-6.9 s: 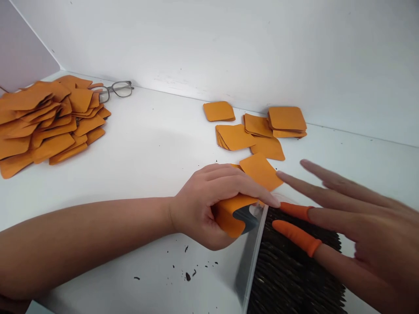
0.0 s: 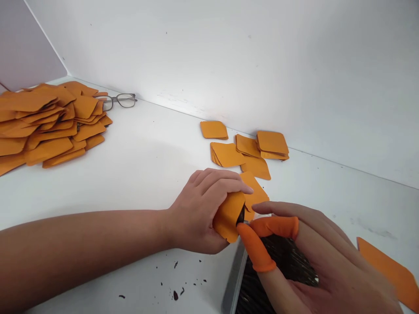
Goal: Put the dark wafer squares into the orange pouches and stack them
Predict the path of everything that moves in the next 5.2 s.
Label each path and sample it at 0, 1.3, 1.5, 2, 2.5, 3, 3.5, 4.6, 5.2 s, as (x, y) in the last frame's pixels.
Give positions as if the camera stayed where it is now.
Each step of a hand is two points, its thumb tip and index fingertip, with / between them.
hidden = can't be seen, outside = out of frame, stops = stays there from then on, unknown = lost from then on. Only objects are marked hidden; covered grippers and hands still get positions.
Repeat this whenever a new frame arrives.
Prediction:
orange pouch: (229, 215) (232, 252) (217, 258) (217, 258) (217, 250) (206, 272) hidden (107, 194) (32, 77)
left hand: (238, 226)/(252, 193) (247, 240)/(278, 209) (246, 223)/(259, 192) (242, 253)/(229, 200) (211, 244)/(209, 183) (200, 232)/(203, 179) unknown
right hand: (255, 233)/(257, 228) (247, 246)/(251, 198) (256, 248)/(256, 199) (301, 244)/(294, 208) (374, 243)/(386, 201) unknown

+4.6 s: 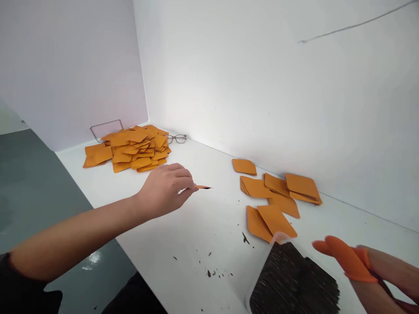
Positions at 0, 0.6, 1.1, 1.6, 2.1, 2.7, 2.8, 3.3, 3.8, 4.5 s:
orange pouch: (198, 187) (145, 129) hidden hidden hidden hidden hidden hidden hidden hidden
orange pouch: (277, 221) (277, 221) (277, 221) (277, 221) (276, 224) (260, 181) (263, 190) (310, 242) (298, 247) (300, 289)
left hand: (198, 185)/(193, 191) (146, 129)/(143, 127) (175, 150)/(177, 146) (271, 234)/(263, 205) (271, 237)/(261, 211) (254, 188)/(259, 187) (258, 200)/(257, 206) (275, 233)/(267, 236) (280, 235)/(278, 234) (306, 304)/(309, 265)

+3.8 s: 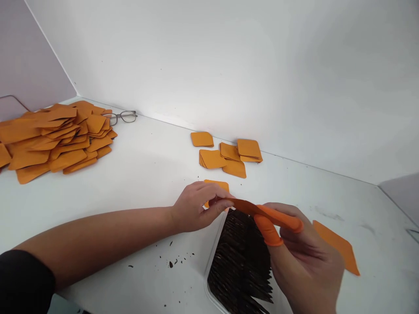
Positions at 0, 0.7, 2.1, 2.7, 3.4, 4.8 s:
orange pouch: (247, 207) (248, 247) (225, 244) (220, 224) (222, 233) (237, 247)
left hand: (232, 202)/(231, 200) (252, 270)/(255, 227) (235, 240)/(243, 234) (222, 239)/(237, 211) (226, 248)/(243, 219) (259, 286)/(260, 226)
right hand: (257, 214)/(257, 210) (226, 244)/(255, 253) unknown

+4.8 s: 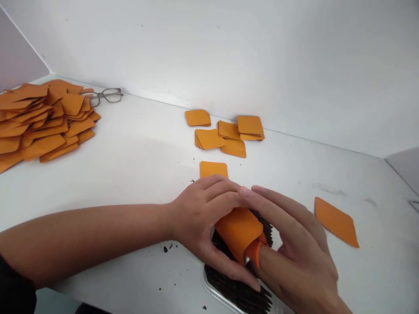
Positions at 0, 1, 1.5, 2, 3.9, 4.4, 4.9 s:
orange pouch: (238, 230) (225, 219) (223, 219) (224, 225) (220, 203) (224, 200) (224, 210)
left hand: (263, 272)/(267, 207) (228, 235)/(236, 214) (216, 227)/(229, 216) (220, 227)/(228, 220) (218, 223)/(233, 198) (221, 219)/(245, 188) (224, 236)/(253, 202)
right hand: (259, 222)/(240, 231) (257, 229)/(245, 240) (258, 229)/(258, 252) (285, 204)/(276, 212) unknown

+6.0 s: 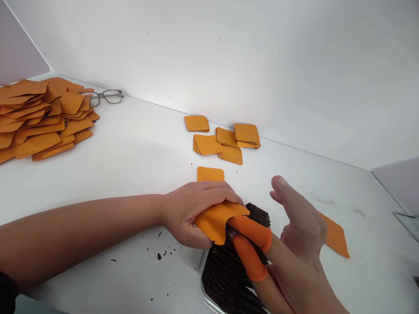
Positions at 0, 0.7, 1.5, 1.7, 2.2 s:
dark wafer square: (231, 232) hidden hidden (239, 220) hidden
left hand: (215, 243)/(243, 211) (219, 237)/(241, 201) (220, 242)/(240, 202) (221, 239)/(238, 204) (220, 242)/(240, 207)
right hand: (251, 233)/(236, 224) (256, 221)/(252, 235) (251, 218)/(244, 217) (249, 216)/(245, 224) (257, 221)/(251, 242)

